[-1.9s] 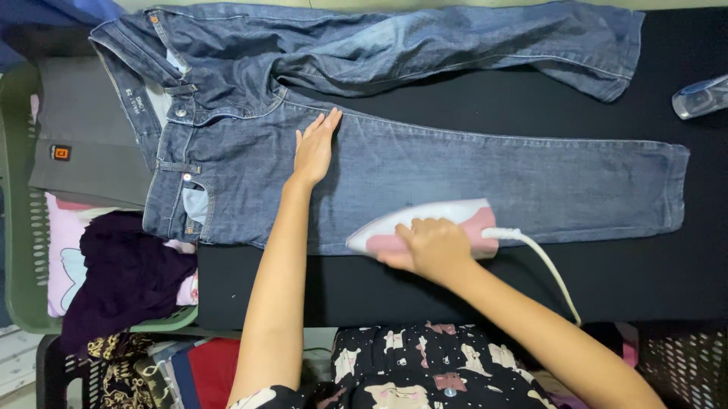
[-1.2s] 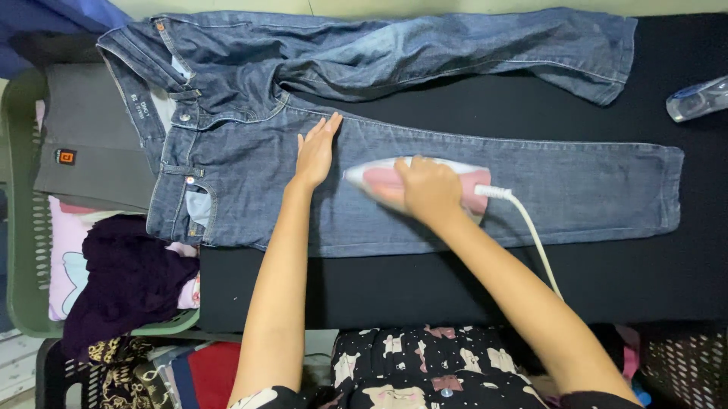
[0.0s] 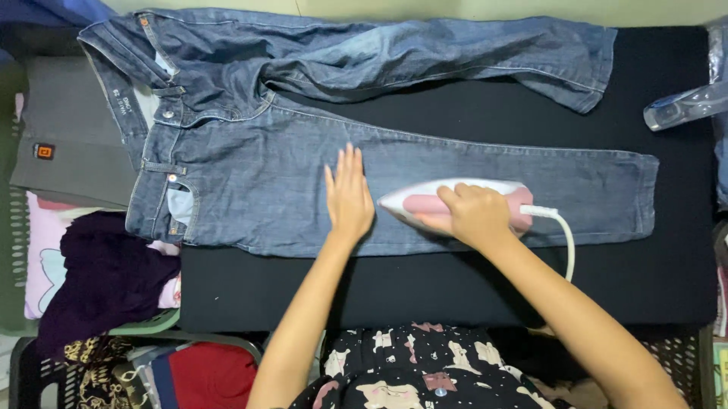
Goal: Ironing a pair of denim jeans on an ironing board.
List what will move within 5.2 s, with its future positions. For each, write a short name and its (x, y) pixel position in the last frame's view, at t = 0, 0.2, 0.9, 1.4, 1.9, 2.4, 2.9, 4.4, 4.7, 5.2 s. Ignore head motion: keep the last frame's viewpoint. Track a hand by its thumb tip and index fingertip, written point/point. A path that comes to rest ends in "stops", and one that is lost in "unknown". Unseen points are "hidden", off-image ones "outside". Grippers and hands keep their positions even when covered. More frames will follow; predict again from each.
pink and white iron: (460, 209) (498, 186) (493, 243) (487, 206) (415, 189) (565, 193) (510, 193) (536, 208) (521, 217) (498, 220)
left hand: (363, 179)/(354, 150) (390, 207)/(373, 177) (390, 207)/(373, 177) (391, 242)/(362, 210) (390, 251)/(358, 221) (389, 250)/(360, 219) (392, 250)/(359, 218) (391, 248)/(350, 218) stops
right hand: (422, 212)/(447, 196) (456, 187)/(484, 173) (455, 257)/(479, 234) (447, 196)/(474, 182) (378, 188)/(399, 180) (547, 174)/(570, 186) (480, 187)/(506, 189) (500, 208)/(536, 198) (475, 219)/(517, 217) (455, 209)/(493, 211)

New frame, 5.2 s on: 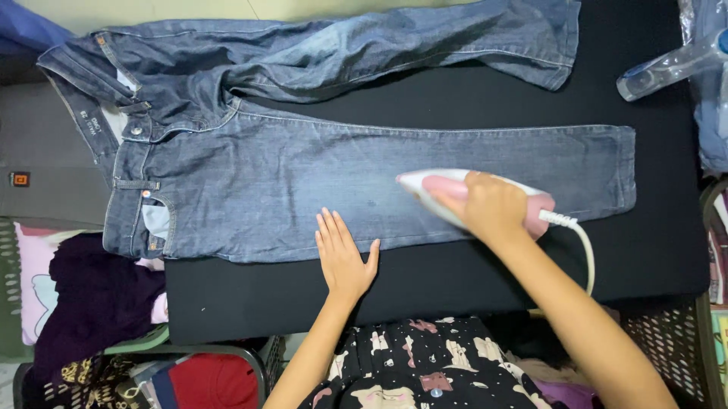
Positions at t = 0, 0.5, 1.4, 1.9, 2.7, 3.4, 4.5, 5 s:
pink and white iron: (478, 202) (461, 199) (458, 185) (459, 174) (400, 168) (531, 185) (366, 241) (532, 203)
left hand: (376, 239)/(332, 213) (377, 238)/(334, 213) (378, 239)/(335, 214) (378, 239)/(335, 214) (376, 238)/(331, 214) (374, 241)/(332, 214) (300, 253)/(284, 227) (375, 226)/(347, 199)
right hand: (435, 195)/(473, 194) (421, 186)/(460, 186) (414, 176)/(453, 173) (415, 182)/(450, 172) (356, 173)/(392, 163) (491, 178)/(532, 173) (334, 262)/(367, 243) (503, 174)/(539, 188)

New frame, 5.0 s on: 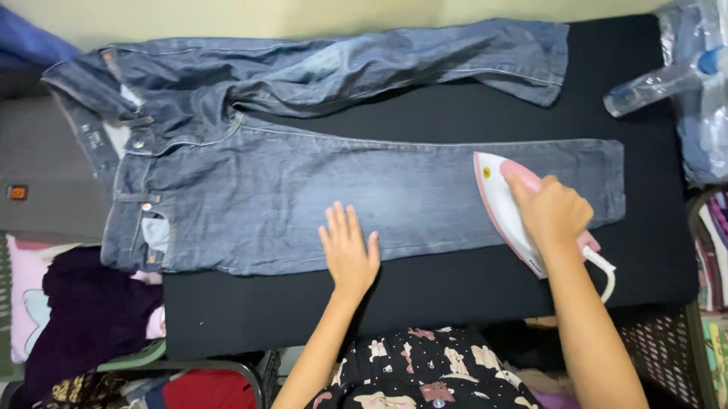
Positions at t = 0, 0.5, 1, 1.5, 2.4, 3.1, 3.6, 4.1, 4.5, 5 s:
pink and white iron: (529, 212) (560, 218) (573, 201) (580, 178) (659, 247) (666, 230) stops
blue denim jeans: (315, 162) (315, 162) (315, 162) (315, 162) (315, 162) (316, 156) (298, 164) stops
left hand: (374, 235)/(346, 208) (412, 220)/(382, 186) (410, 219)/(380, 184) (411, 219)/(381, 185) (366, 165)/(361, 154) (375, 129)/(343, 125) (392, 203)/(367, 159) (393, 210)/(366, 169) (410, 221)/(384, 176) (454, 223)/(446, 184)
right hand: (499, 184)/(535, 197) (567, 195)/(603, 198) (584, 180)/(611, 176) (589, 154)/(610, 152) (688, 224)/(704, 224) (392, 255)/(391, 242) (438, 183)/(451, 146) (487, 201)/(507, 186) (487, 203)/(500, 205) (471, 187)/(490, 156)

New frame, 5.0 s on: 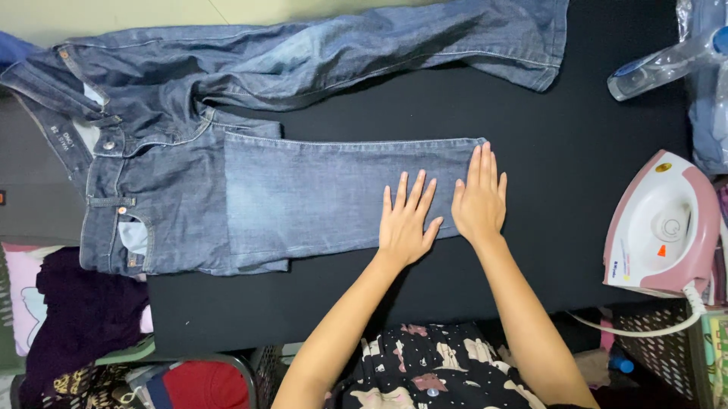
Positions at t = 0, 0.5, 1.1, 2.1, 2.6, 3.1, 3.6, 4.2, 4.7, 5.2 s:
pink and white iron: (662, 226) (662, 226) (662, 226) (666, 225) (473, 206) (482, 198) (485, 224) (374, 199) (400, 186) (453, 182)
left hand: (441, 219)/(433, 180) (435, 236)/(435, 226) (431, 234)/(434, 226) (411, 220)/(389, 184) (358, 209)/(339, 179) (354, 208)/(335, 178) (355, 208)/(335, 178) (287, 208)/(277, 181) stops
right hand: (460, 182)/(479, 149) (480, 187)/(490, 208) (478, 184)/(491, 188) (683, 233)/outside (493, 209)/(485, 184) (493, 202)/(490, 182) (503, 223)/(495, 206) (389, 200)/(378, 187) (418, 190)/(407, 173) (474, 185)/(462, 165)

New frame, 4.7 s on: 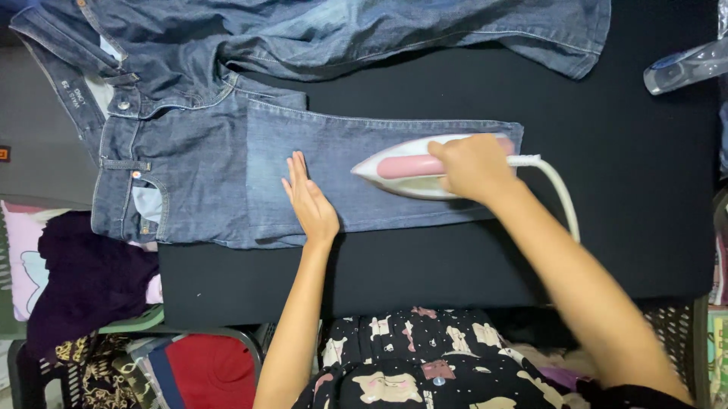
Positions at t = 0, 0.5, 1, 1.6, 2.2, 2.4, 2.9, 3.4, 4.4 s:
pink and white iron: (437, 167) (492, 168) (491, 174) (391, 183) (464, 205) (558, 215) (683, 221) (722, 247) (722, 247)
blue denim jeans: (301, 135) (301, 135) (301, 135) (301, 135) (301, 135) (301, 135) (301, 135) (319, 132) (319, 135)
left hand: (309, 180)/(298, 154) (313, 179)/(300, 154) (319, 181)/(299, 156) (311, 183)/(293, 158) (309, 181)/(295, 158) (328, 180)/(302, 157) (364, 231)/(371, 205) (355, 228)/(359, 200) (352, 237)/(358, 200)
right hand: (445, 174)/(436, 156) (503, 173)/(492, 151) (498, 178)/(495, 151) (413, 174)/(403, 161) (473, 202)/(473, 183) (565, 208)/(576, 192) (641, 194)/(677, 191) (573, 163)/(605, 154) (602, 172)/(641, 158)

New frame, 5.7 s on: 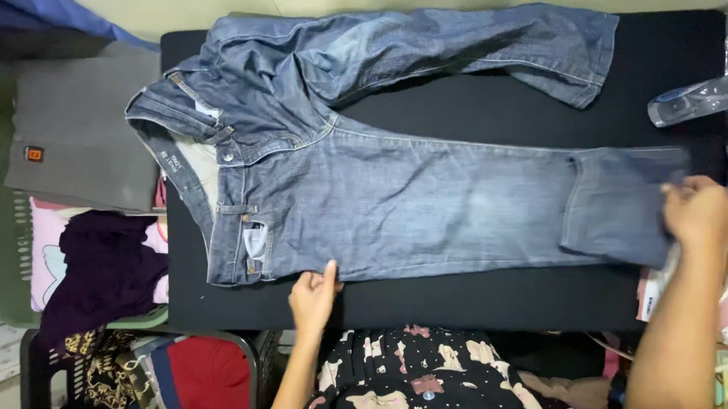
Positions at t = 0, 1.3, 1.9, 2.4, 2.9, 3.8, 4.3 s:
pink and white iron: (657, 284) (657, 284) (657, 284) (657, 284) (713, 249) (543, 176) (512, 182)
blue denim jeans: (404, 159) (415, 171) (416, 160) (424, 145) stops
left hand: (325, 267)/(322, 280) (346, 114)/(335, 84) (401, 144)/(389, 108) (433, 202)/(427, 166) (481, 251)/(487, 210) (445, 278)/(445, 260) (314, 165)/(266, 150)
right hand: (665, 185)/(691, 178) (645, 152)/(662, 153) (675, 167)/(686, 176) (581, 208)/(599, 201) (717, 255)/outside (517, 179)/(520, 166) (513, 185)/(517, 169)

